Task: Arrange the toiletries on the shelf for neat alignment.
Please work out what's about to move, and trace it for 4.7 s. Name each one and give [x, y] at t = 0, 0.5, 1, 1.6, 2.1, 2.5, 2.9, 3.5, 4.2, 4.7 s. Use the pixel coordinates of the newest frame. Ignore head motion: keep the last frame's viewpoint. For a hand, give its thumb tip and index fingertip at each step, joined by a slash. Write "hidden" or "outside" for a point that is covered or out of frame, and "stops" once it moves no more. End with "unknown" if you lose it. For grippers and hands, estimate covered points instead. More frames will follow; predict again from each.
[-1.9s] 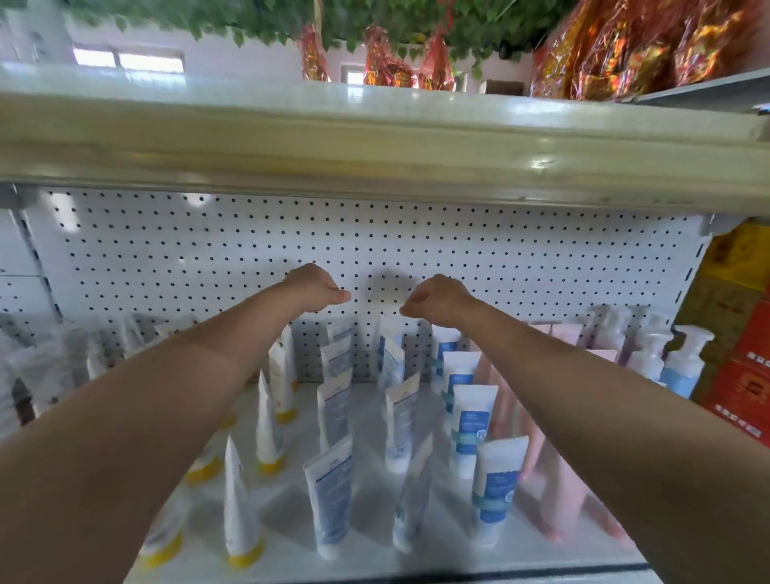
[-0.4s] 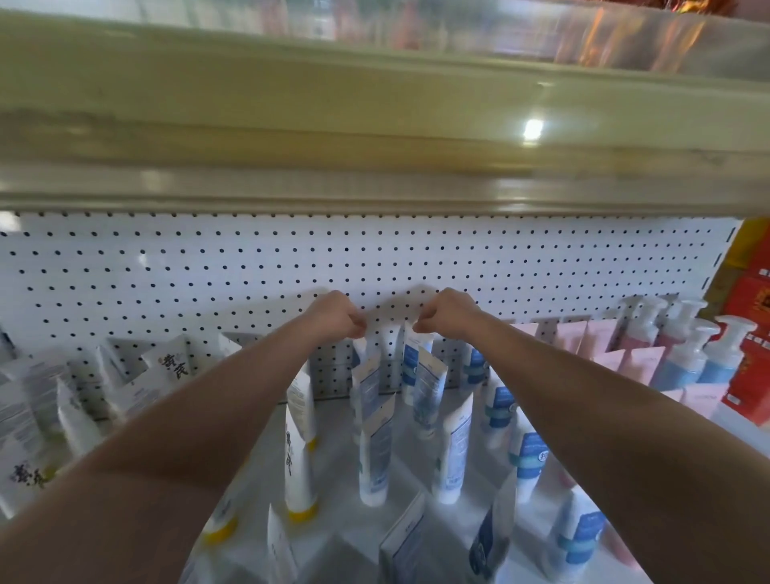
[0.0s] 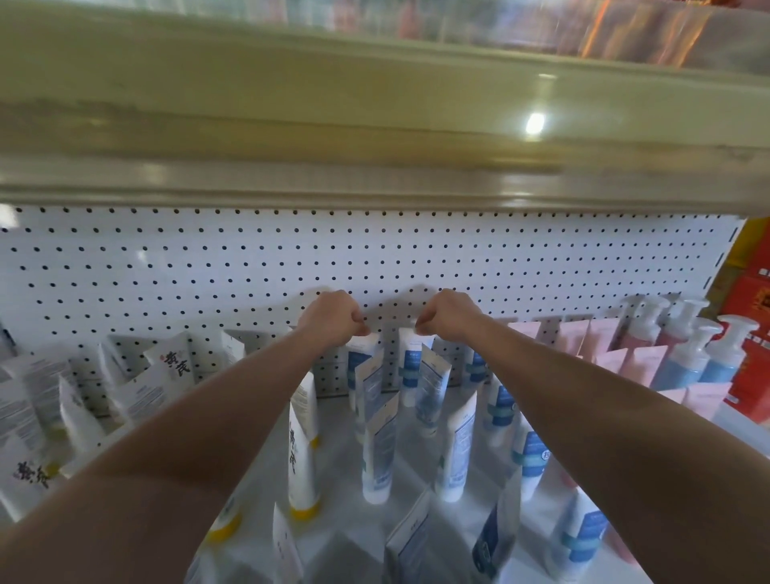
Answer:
white tube with blue label: [359, 364] [359, 364] [362, 360] [363, 358] [379, 352] stops
white tube with blue label: [410, 361] [411, 364] [410, 364] [409, 364] [428, 368] stops
white tube with blue label: [368, 385] [368, 385] [368, 385] [368, 385] [368, 385] [368, 385] [364, 389] [364, 401] [367, 394] [371, 391]
left hand: [367, 330]/[358, 336] [363, 333]/[360, 335] [360, 328]/[366, 332] [363, 330]/[366, 332] [391, 330]/[376, 329] [392, 343]/[368, 362] [365, 364]/[365, 366] [375, 371]/[368, 370] [377, 369]/[373, 367] [379, 364]/[375, 365]
right hand: [418, 329]/[416, 326] [418, 329]/[416, 325] [419, 330]/[414, 326] [418, 329]/[414, 326] [417, 322]/[422, 325] [423, 335]/[431, 358] [447, 363]/[444, 362] [435, 365]/[435, 364] [425, 359]/[422, 356] [425, 359]/[422, 354]

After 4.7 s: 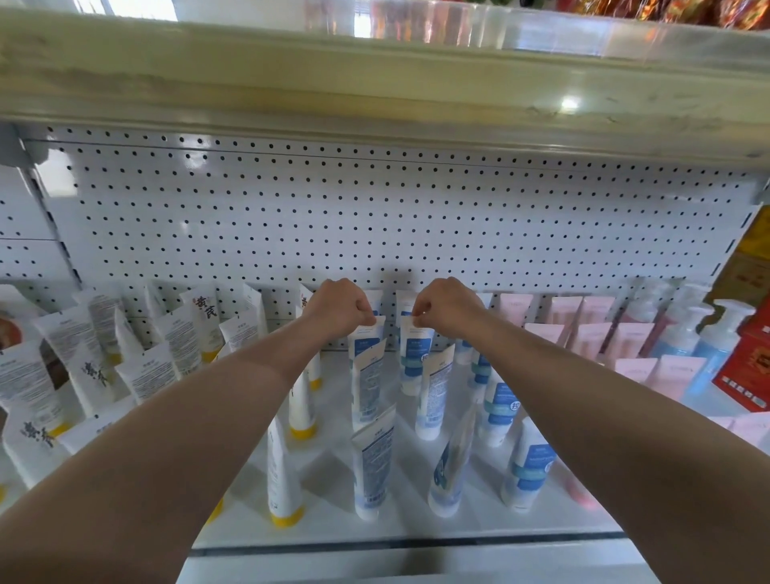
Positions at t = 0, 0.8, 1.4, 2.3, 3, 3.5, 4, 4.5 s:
white tube with blue label: [368, 382] [368, 382] [368, 382] [368, 382] [368, 382] [364, 389] [369, 401] [372, 406]
left hand: [373, 319]/[370, 320] [374, 324]/[372, 323] [372, 321]/[370, 321] [378, 310]/[367, 303] [385, 328]/[367, 344] [359, 351]/[372, 339] [372, 359]/[363, 356] [372, 359]/[363, 359]
right hand: [416, 318]/[414, 314] [423, 319]/[419, 319] [421, 320]/[418, 319] [418, 315]/[444, 326] [414, 340]/[449, 338] [427, 353]/[455, 339] [431, 357]/[445, 352] [437, 355]/[444, 348]

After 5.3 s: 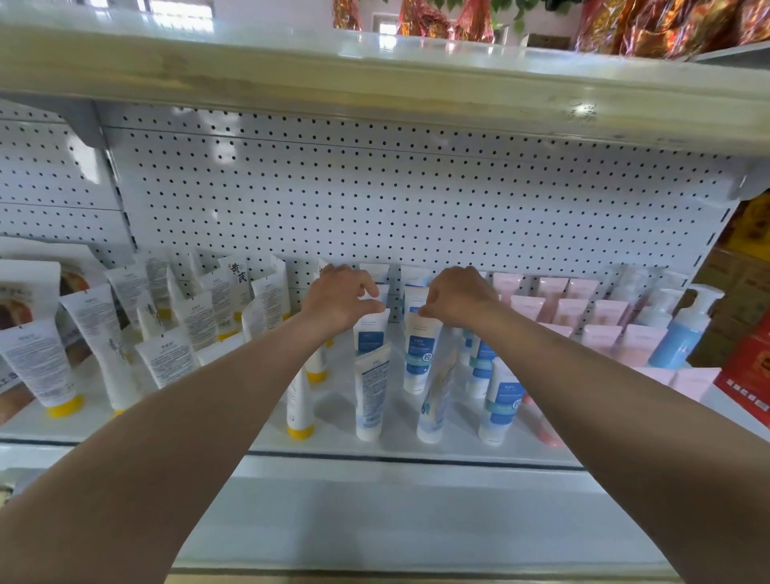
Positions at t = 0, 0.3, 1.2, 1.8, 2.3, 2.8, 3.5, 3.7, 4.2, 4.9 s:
left hand: [383, 303]/[376, 294] [393, 312]/[387, 306] [373, 346]/[387, 344] [374, 348]/[367, 349] [378, 349]/[369, 348] [381, 350]/[367, 350] [384, 351]/[377, 351] [385, 351]/[376, 350] [380, 353]/[371, 354] [378, 355]/[371, 357]
right hand: [416, 308]/[437, 308] [413, 303]/[440, 306] [427, 352]/[459, 345] [435, 354]/[447, 345] [433, 350]/[437, 345] [435, 345]/[434, 342] [438, 345]/[431, 339] [437, 345]/[432, 342] [437, 351]/[441, 358] [435, 348]/[432, 349]

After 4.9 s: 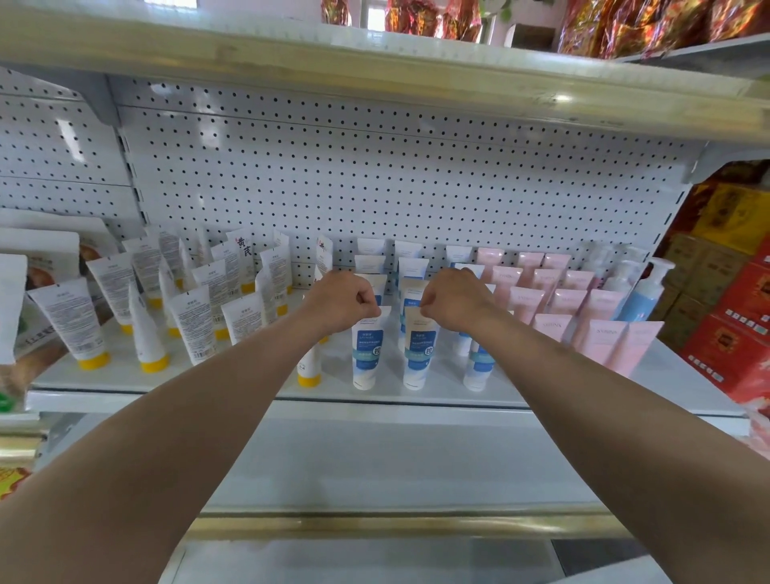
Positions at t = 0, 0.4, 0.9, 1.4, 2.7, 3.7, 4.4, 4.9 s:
white tube with blue label: [420, 347] [422, 347] [423, 347] [409, 362] stops
left hand: [378, 311]/[373, 313] [377, 311]/[374, 308] [376, 311]/[373, 309] [376, 265]/[366, 268] [297, 204]/[292, 243] [291, 236]/[288, 238] [284, 231]/[288, 236] [284, 231]/[287, 236]
right hand: [427, 305]/[425, 307] [425, 306]/[428, 308] [418, 305]/[427, 310] [405, 270]/[422, 291] [318, 227]/[330, 233] [330, 243]/[337, 240] [330, 239]/[329, 238] [327, 237]/[328, 236]

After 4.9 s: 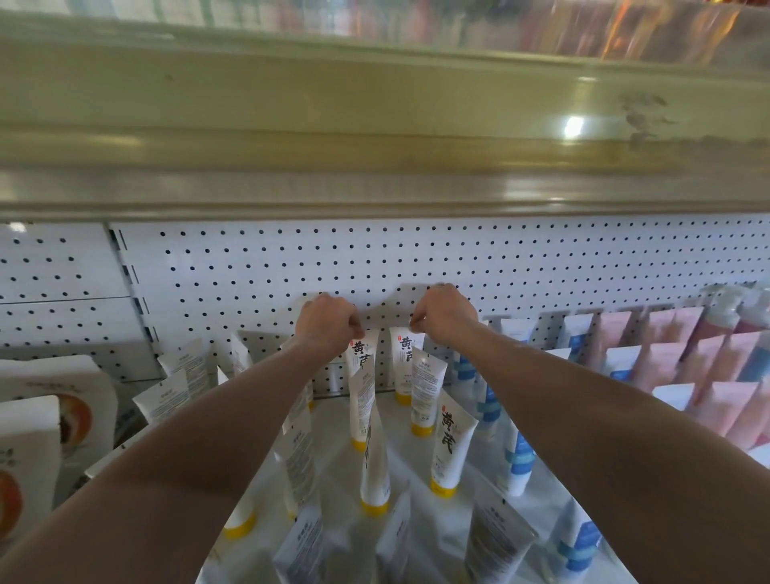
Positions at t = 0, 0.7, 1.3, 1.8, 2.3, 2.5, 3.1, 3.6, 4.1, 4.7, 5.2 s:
left hand: [354, 325]/[359, 331] [360, 331]/[356, 332] [363, 329]/[359, 330] [372, 331]/[359, 329] [373, 333]/[360, 334] [376, 330]/[360, 334] [388, 324]/[380, 338] [376, 333]/[371, 368] [368, 351]/[364, 375] [364, 372]/[361, 365] [365, 364]/[358, 367]
right hand: [410, 325]/[410, 322] [409, 328]/[408, 323] [412, 322]/[408, 321] [409, 323]/[404, 321] [410, 325]/[404, 325] [410, 325]/[406, 322] [406, 323]/[419, 335] [409, 345]/[433, 367] [437, 349]/[438, 357] [439, 360]/[430, 358] [425, 358]/[423, 356]

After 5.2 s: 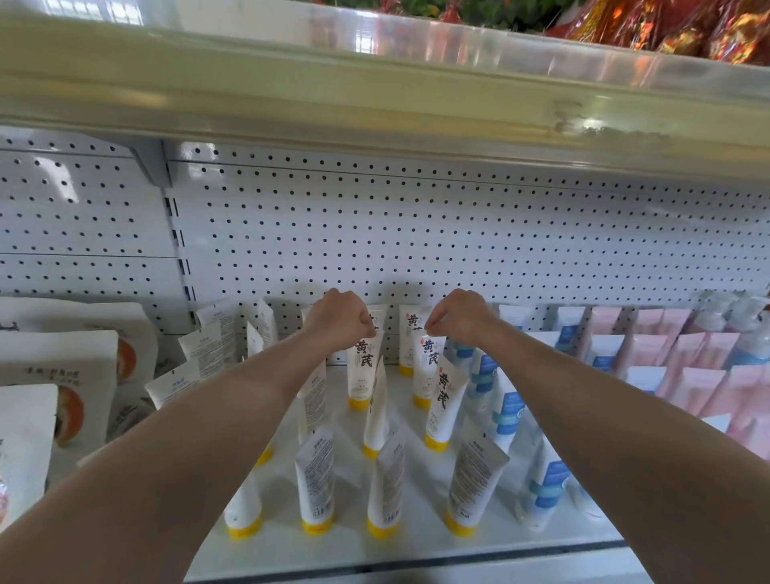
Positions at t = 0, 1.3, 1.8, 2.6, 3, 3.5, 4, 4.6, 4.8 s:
white tube with yellow cap: [363, 366] [376, 359] [417, 368] stops
white tube with yellow cap: [426, 365] [426, 367] [449, 370] stops
white tube with yellow cap: [377, 412] [377, 412] [377, 412] [383, 396] stops
left hand: [374, 331]/[368, 333] [387, 328]/[380, 322] [399, 339]/[371, 350] [386, 370]/[375, 367] [383, 372]/[373, 372] [393, 367]/[400, 349] [408, 365]/[400, 361] [390, 370]/[385, 363] [387, 369]/[380, 363]
right hand: [427, 331]/[426, 329] [429, 328]/[428, 327] [437, 327]/[448, 329] [441, 365]/[450, 362] [448, 365]/[453, 364] stops

